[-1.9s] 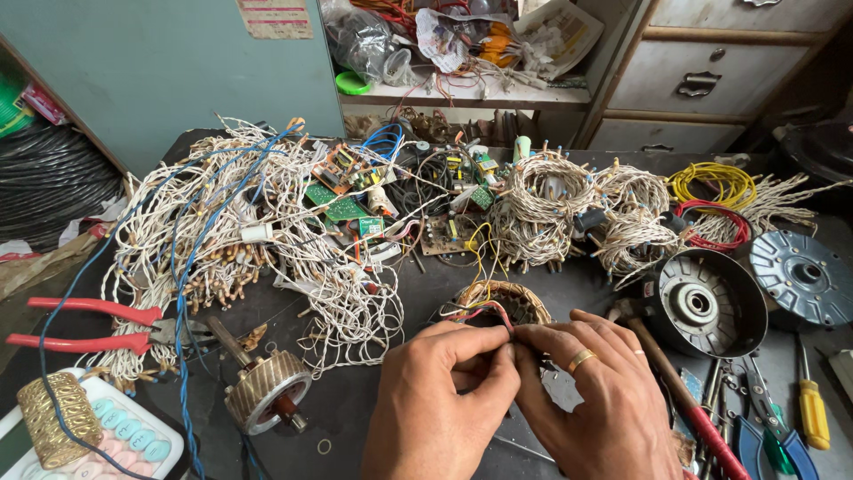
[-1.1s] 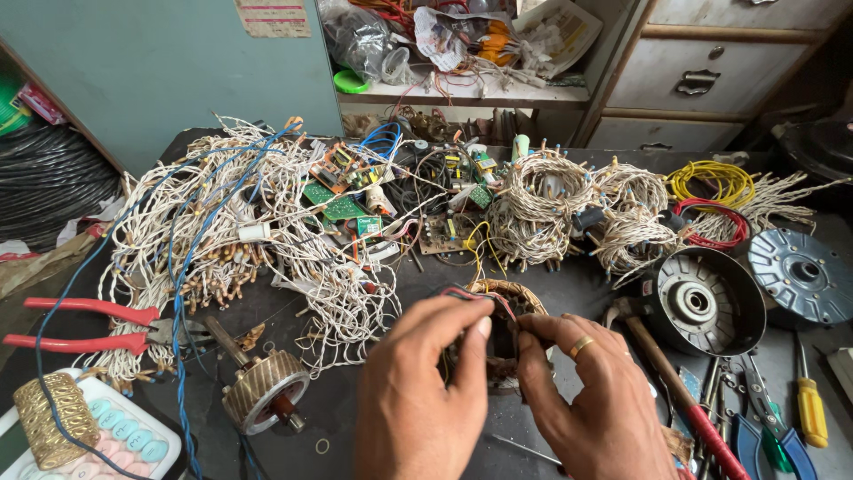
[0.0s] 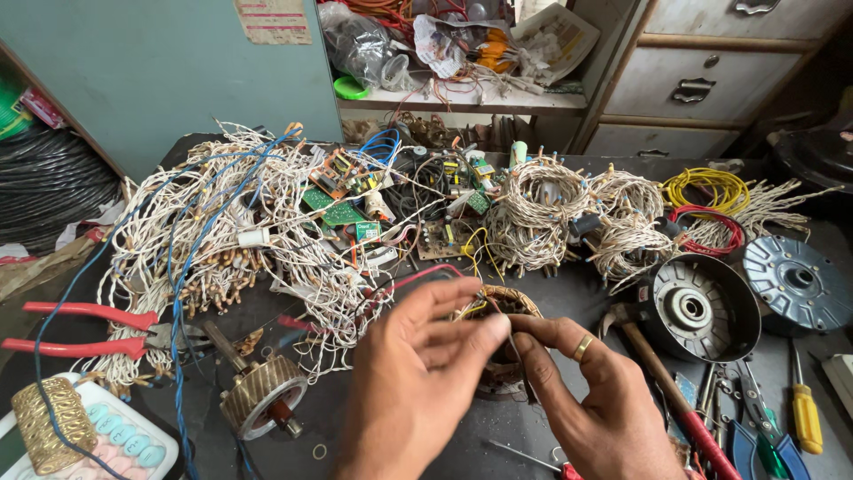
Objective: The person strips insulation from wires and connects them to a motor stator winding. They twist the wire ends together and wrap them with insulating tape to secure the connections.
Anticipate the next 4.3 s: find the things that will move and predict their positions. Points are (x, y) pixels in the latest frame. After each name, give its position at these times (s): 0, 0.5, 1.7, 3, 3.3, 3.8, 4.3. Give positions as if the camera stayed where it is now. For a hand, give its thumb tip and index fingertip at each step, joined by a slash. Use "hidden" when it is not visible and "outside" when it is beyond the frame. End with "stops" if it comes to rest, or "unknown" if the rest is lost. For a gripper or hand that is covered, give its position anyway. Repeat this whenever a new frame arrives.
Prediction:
red and white joined lead wires: (485, 293) (482, 305) (481, 285) (503, 280) (509, 277) (501, 280) (497, 284)
thin blue wire: hidden hidden hidden (425, 219) (444, 211) hidden hidden
left hand: (495, 332)/(471, 290) (502, 350)/(477, 312) (495, 342)/(492, 306) (480, 343)/(492, 316) (478, 349)/(488, 318) (483, 343)/(487, 325) (481, 351)/(489, 335)
right hand: (521, 355)/(511, 332) (516, 354)/(509, 326) (515, 364)/(506, 327) (511, 361)/(506, 337) (510, 363)/(505, 341) (504, 368)/(501, 334) (507, 362)/(510, 341)

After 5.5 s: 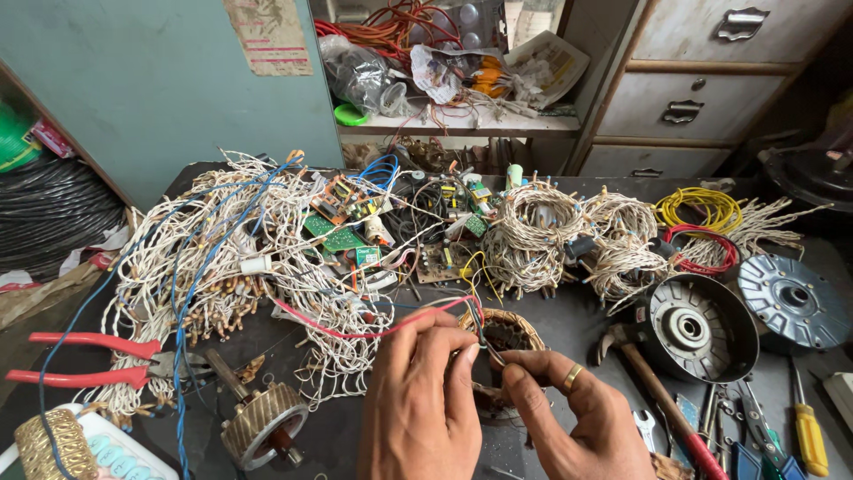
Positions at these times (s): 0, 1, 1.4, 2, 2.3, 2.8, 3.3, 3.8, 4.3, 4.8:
red and white joined lead wires: (477, 320) (509, 327) (503, 355) (518, 340) (516, 334) (491, 332) (455, 332) (454, 351) (458, 345) (473, 321)
thin blue wire: hidden (456, 294) (393, 300) (300, 312) (179, 435) hidden hidden hidden hidden hidden
thin black wire: hidden hidden hidden hidden hidden hidden hidden (418, 312) (422, 298) (450, 291)
left hand: (466, 350)/(461, 340) (476, 356)/(474, 346) (386, 316)/(378, 309) (282, 322)/(303, 311) (186, 447)/(172, 432) (465, 476)/(439, 437) (477, 349)/(477, 350) (442, 326)/(459, 337) (442, 320)/(457, 318) (490, 385)/(475, 321)
right hand: (514, 382)/(506, 365) (505, 385)/(495, 373) (506, 390)/(505, 395) (515, 375)/(510, 376) (506, 369)/(506, 369) (502, 368)/(495, 363) (487, 387)/(481, 361) (554, 377)/(533, 349) (513, 426)/(502, 406) (523, 385)/(516, 369)

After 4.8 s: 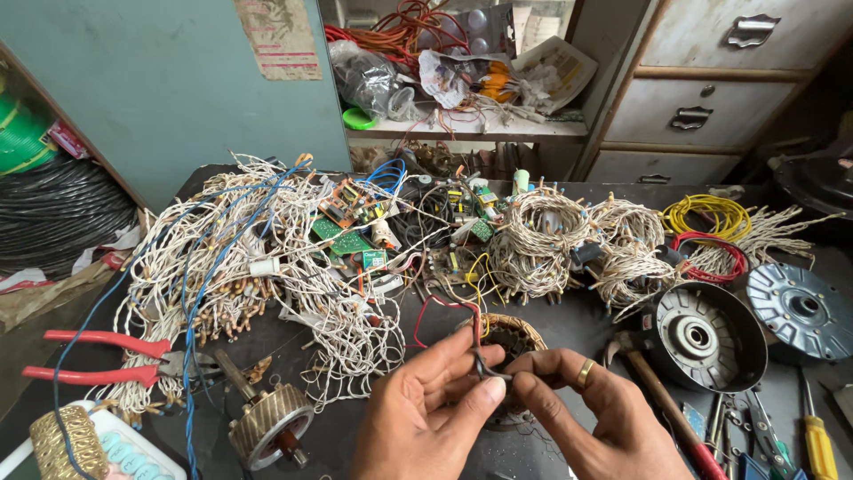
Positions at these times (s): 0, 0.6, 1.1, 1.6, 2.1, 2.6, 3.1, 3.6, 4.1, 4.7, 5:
red and white joined lead wires: (476, 327) (475, 339) (490, 344) (487, 346) (493, 348) (468, 337) (481, 346) (464, 358) (455, 332) (448, 319) (451, 328)
thin black wire: (453, 296) hidden hidden hidden hidden (470, 344) (486, 362) (527, 360) (593, 328) (662, 318) (689, 295)
left hand: (493, 391)/(478, 326) (497, 401)/(482, 344) (493, 402)/(484, 360) (494, 398)/(481, 367) (493, 391)/(491, 370) (471, 374)/(478, 358) (484, 388)/(488, 370) (460, 376)/(455, 357) (461, 373)/(457, 357) (456, 354)/(455, 344) (449, 359)/(444, 346)
right hand: (525, 391)/(519, 375) (518, 398)/(515, 382) (529, 393)/(520, 384) (530, 399)/(521, 372) (515, 400)/(513, 382) (624, 324)/(565, 318) (501, 404)/(496, 369) (539, 390)/(539, 383) (626, 344)/(622, 350) (684, 324)/(668, 335) (748, 280)/(728, 271)

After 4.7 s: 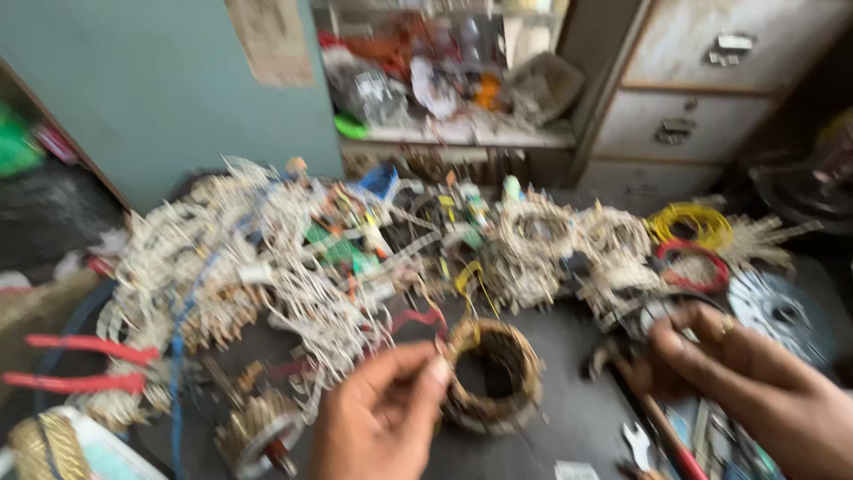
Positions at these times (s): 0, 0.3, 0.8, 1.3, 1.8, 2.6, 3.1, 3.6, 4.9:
red and white joined lead wires: (439, 327) (441, 335) (426, 329) (418, 345) (427, 341) (439, 347) (426, 345) (412, 332) (406, 327)
thin black wire: (646, 327) (672, 303) (617, 352) (565, 399) stops
left hand: (446, 362)/(445, 352) (439, 366)/(434, 353) (428, 365)/(436, 347) (419, 359)/(430, 343) (430, 374)/(445, 352) (435, 374)/(456, 355) (424, 368)/(445, 352) (412, 358)/(430, 341) (409, 352)/(427, 339)
right hand: (668, 333)/(653, 343) (730, 290)/(711, 281) (722, 301)/(709, 279) (637, 440)/(627, 424) (604, 397)/(590, 378) (475, 427)/(484, 389) (511, 402)/(505, 374) (570, 397)/(567, 390) (570, 391)/(569, 379)

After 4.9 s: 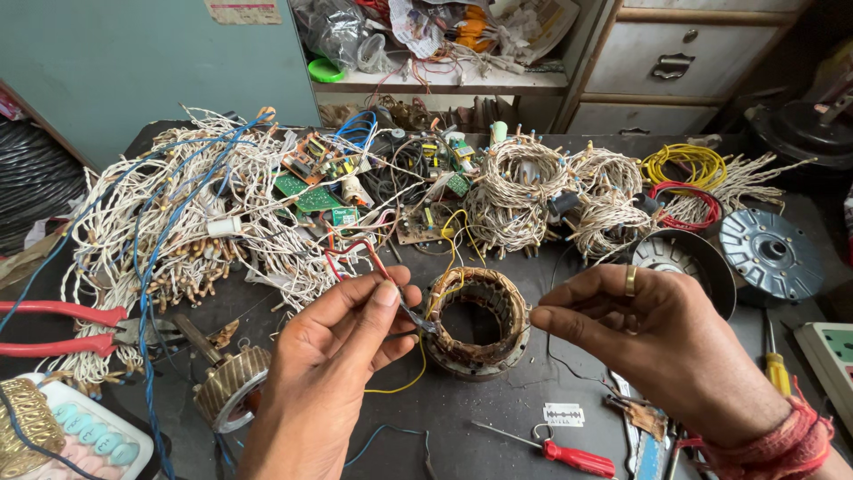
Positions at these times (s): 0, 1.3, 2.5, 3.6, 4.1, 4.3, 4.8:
red and white joined lead wires: (381, 269) (379, 271) (386, 290) (353, 285) (387, 295) (411, 307) (464, 323)
left hand: (385, 294)/(405, 282) (388, 299)/(405, 283) (403, 306)/(401, 307) (359, 284)/(368, 295) (402, 310)/(399, 309) (427, 334)/(422, 322) (445, 356)/(431, 296)
right hand: (554, 328)/(553, 317) (610, 338)/(618, 335) (445, 366)/(449, 343) (439, 371)/(435, 338) (435, 374)/(432, 322) (450, 347)/(443, 306) (469, 353)/(462, 319)

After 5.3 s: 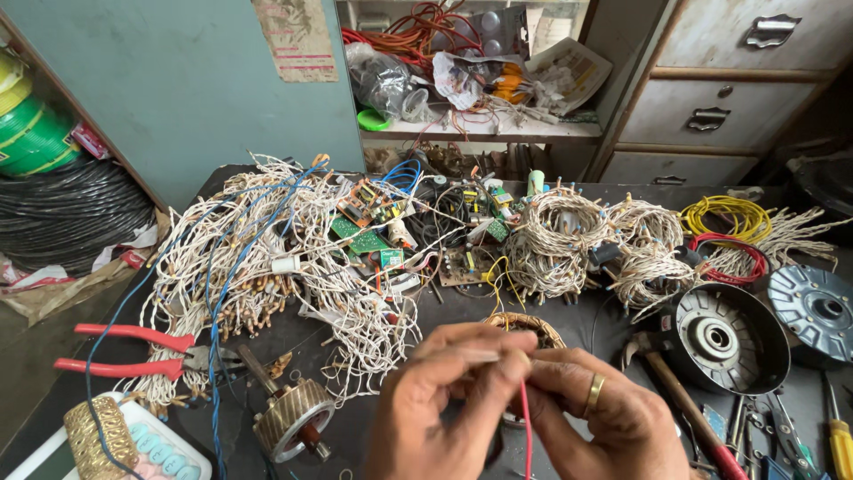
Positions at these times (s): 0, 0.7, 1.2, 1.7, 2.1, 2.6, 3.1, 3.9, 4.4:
red and white joined lead wires: (520, 373) (529, 357) (535, 373) (535, 365) (529, 362) (502, 361) (499, 366) (451, 337) (450, 334)
left hand: (511, 363)/(514, 342) (443, 327)/(470, 328) (443, 320)/(468, 326) (505, 360)/(494, 344) (502, 362)/(487, 338) (469, 348)/(475, 341) (465, 352)/(464, 347) (430, 338)/(438, 342) (424, 338)/(436, 343)
right hand: (525, 392)/(515, 369) (579, 337)/(565, 342) (577, 342)/(563, 344) (568, 350)/(563, 349) (560, 350)/(547, 343) (553, 362)/(532, 357) (540, 376)/(537, 357) (492, 416)/(505, 380) (487, 424)/(497, 410)

